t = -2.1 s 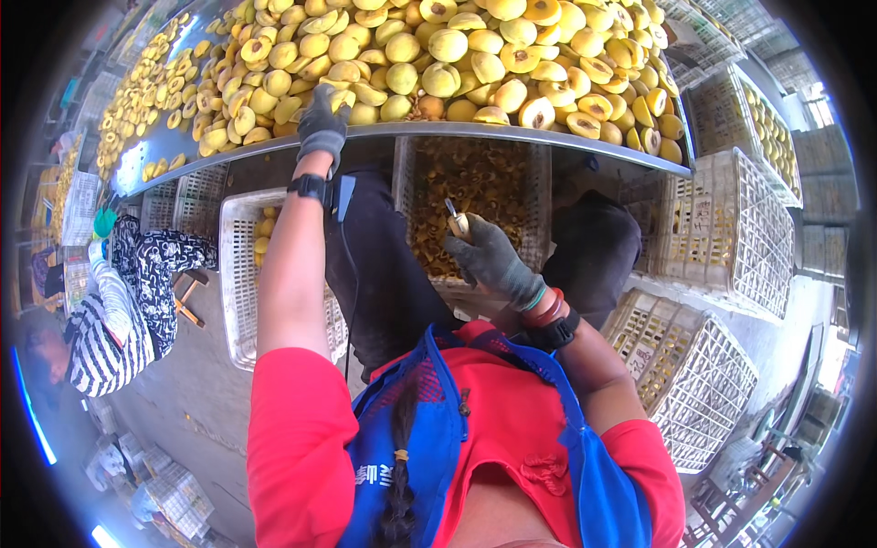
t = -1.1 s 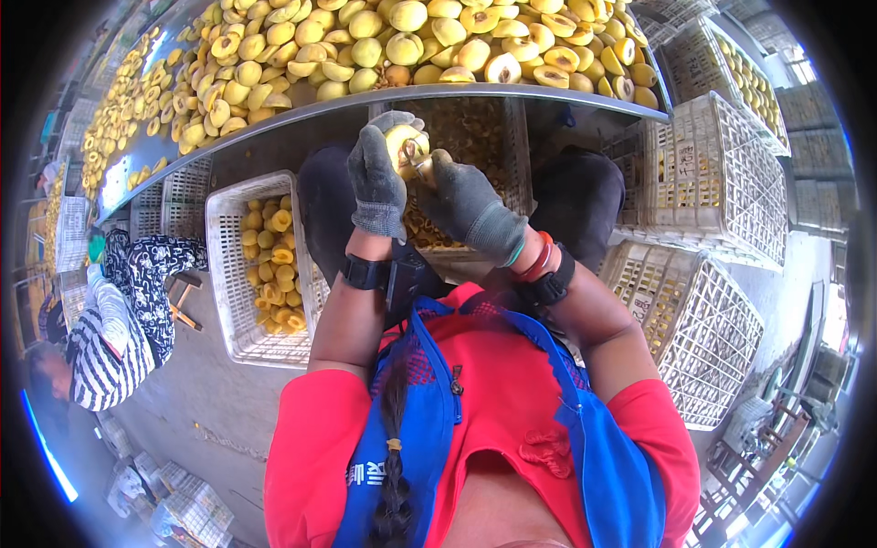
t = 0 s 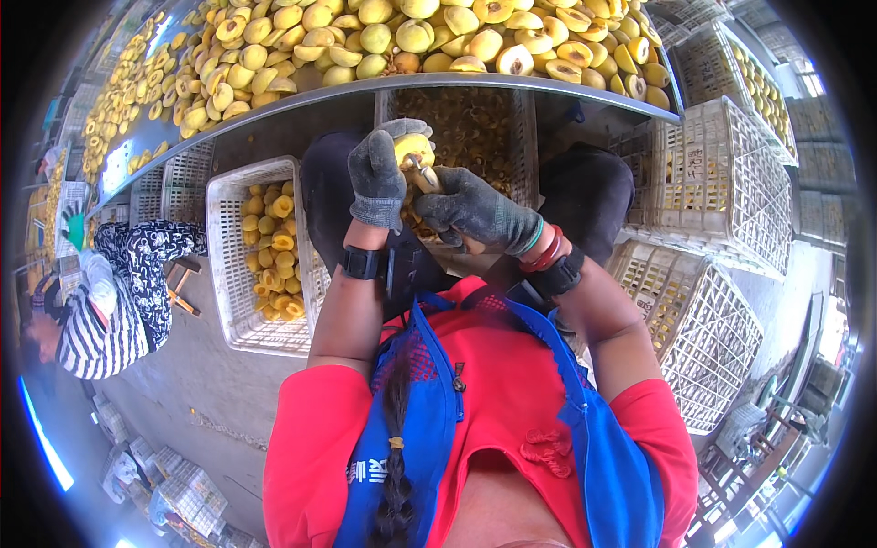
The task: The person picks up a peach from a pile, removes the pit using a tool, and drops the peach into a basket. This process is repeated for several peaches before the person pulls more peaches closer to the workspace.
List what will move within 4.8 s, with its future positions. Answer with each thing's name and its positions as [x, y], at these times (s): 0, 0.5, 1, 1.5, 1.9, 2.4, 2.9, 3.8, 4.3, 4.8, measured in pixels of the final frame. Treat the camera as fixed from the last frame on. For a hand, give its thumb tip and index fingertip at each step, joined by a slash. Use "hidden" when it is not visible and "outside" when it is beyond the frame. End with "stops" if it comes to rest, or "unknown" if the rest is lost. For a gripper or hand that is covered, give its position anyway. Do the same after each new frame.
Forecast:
wooden-handled pitting knife: [426, 178] [420, 183] [423, 202] [441, 185] [442, 166] [436, 166] [419, 142] [420, 182] [427, 184] [462, 158]
yellow peach half: [414, 151] [411, 153] [420, 171] [273, 192] hidden hidden hidden hidden hidden hidden
yellow peach half: hidden hidden hidden hidden hidden [347, 54] [388, 119] [411, 143] [268, 175] hidden
left hand: [376, 127]/[417, 126] [373, 120]/[412, 129] [395, 134]/[431, 148] [255, 179]/[250, 184] [313, 65]/[298, 82] [350, 51]/[336, 56] [380, 108]/[385, 89] [390, 129]/[408, 118] [263, 163]/[255, 162] [342, 72]/[324, 62]
right hand: [417, 199]/[405, 186] [413, 217]/[402, 210] [420, 221]/[422, 224] [426, 214]/[428, 213] [436, 186]/[440, 184] [431, 186]/[432, 178] [405, 164]/[419, 153] [414, 194]/[412, 207] [418, 199]/[415, 188] [441, 185]/[448, 180]

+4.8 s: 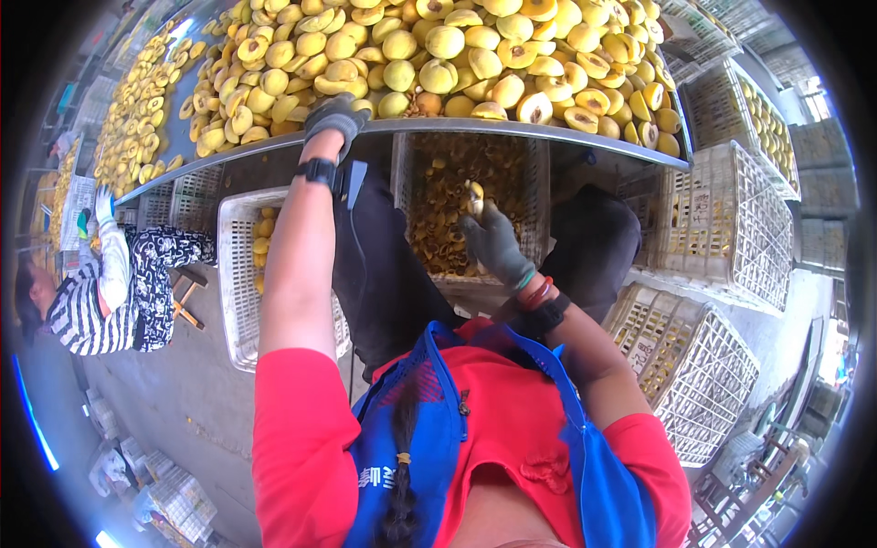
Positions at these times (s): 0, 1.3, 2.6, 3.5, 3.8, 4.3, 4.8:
wooden-handled pitting knife: [474, 201] [443, 205] [455, 228] [448, 226] [439, 226] [437, 198] [482, 177]
yellow peach half: hidden [424, 179] [306, 201] hidden hidden hidden hidden
yellow peach half: hidden hidden hidden [350, 86] [340, 96] [390, 151] [426, 187]
left hand: [359, 109]/[340, 97] [419, 176]/[420, 154] [294, 195]/[292, 186] [353, 98]/[340, 77] [354, 96]/[347, 88] [354, 144]/[397, 129] [426, 198]/[412, 155]
right hand: [453, 227]/[459, 223] [429, 221]/[432, 210] [446, 251]/[445, 239] [448, 243]/[457, 235] [440, 245]/[445, 233] [430, 221]/[431, 212] [445, 200]/[458, 182]

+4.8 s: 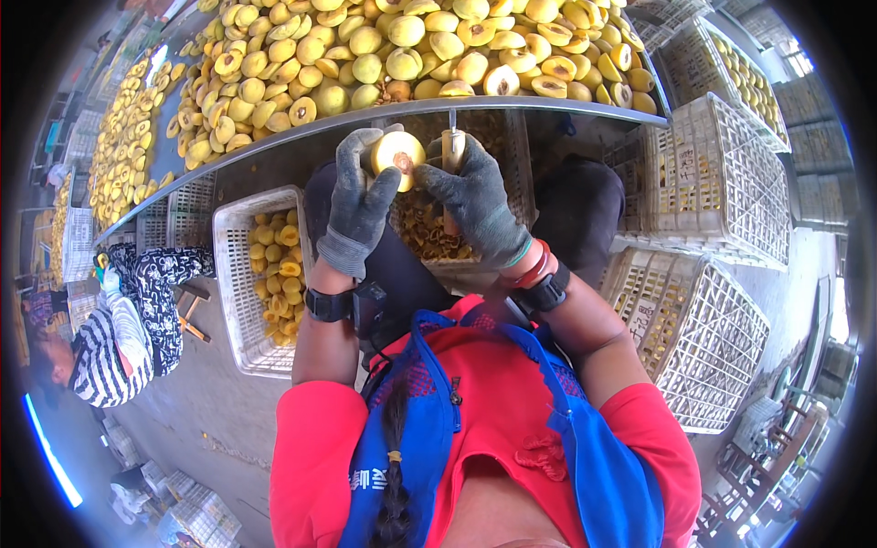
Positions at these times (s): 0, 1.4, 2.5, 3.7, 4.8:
wooden-handled pitting knife: [452, 145] [415, 177] [413, 186] [419, 211] [400, 180]
yellow peach half: [303, 111] [303, 111] [303, 111] [303, 111] [339, 135]
left hand: [399, 170]/[381, 130] [379, 153]/[370, 129] [392, 160]/[387, 134] [259, 192]/[241, 186] [338, 122]/[330, 113]
right hand: [418, 170]/[430, 153] [400, 198]/[406, 184] [393, 212]/[384, 193] [413, 232]/[407, 228] [400, 206]/[401, 180]

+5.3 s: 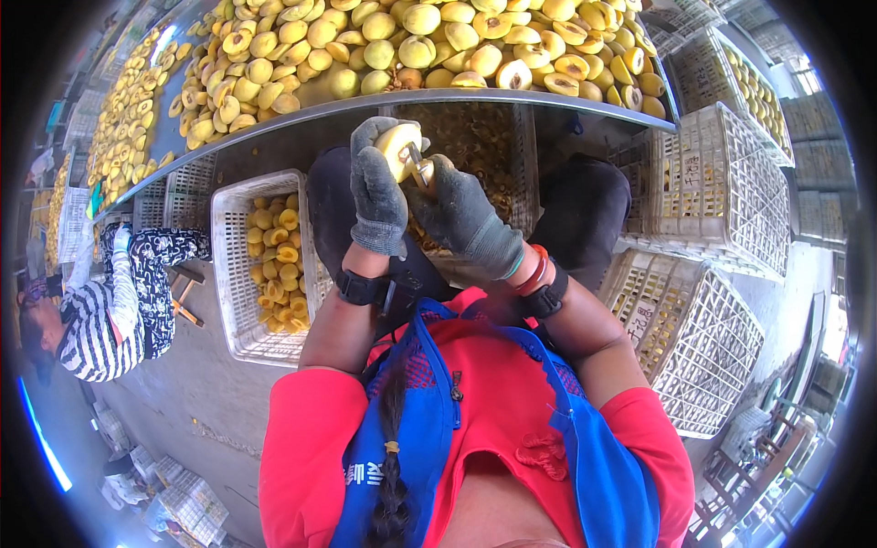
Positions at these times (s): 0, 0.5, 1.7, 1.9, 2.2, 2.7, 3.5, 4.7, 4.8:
wooden-handled pitting knife: [422, 170] [418, 172] [414, 179] [412, 190] [413, 198] [408, 210] [418, 178] [425, 149] [422, 148]
yellow peach half: [400, 148] [400, 151] [405, 151] [401, 163] [403, 170] [401, 176] [337, 150] hidden hidden
yellow peach half: [343, 84] [343, 84] [343, 84] [343, 84] [343, 84] [343, 84] [343, 84] [358, 103] [360, 110]
left hand: [360, 151]/[398, 122] [369, 146]/[399, 122] [353, 128]/[406, 126] [339, 134]/[411, 139] [345, 144]/[415, 149] [368, 147]/[422, 160] [351, 162]/[326, 128] [317, 87]/[355, 74] [318, 90]/[360, 76]
right hand: [412, 193]/[421, 172] [403, 197]/[409, 176] [403, 201]/[392, 183] [400, 215]/[390, 205] [401, 222]/[391, 209] [404, 236]/[395, 228] [412, 197]/[412, 193] [421, 174]/[424, 159] [419, 172]/[423, 157]

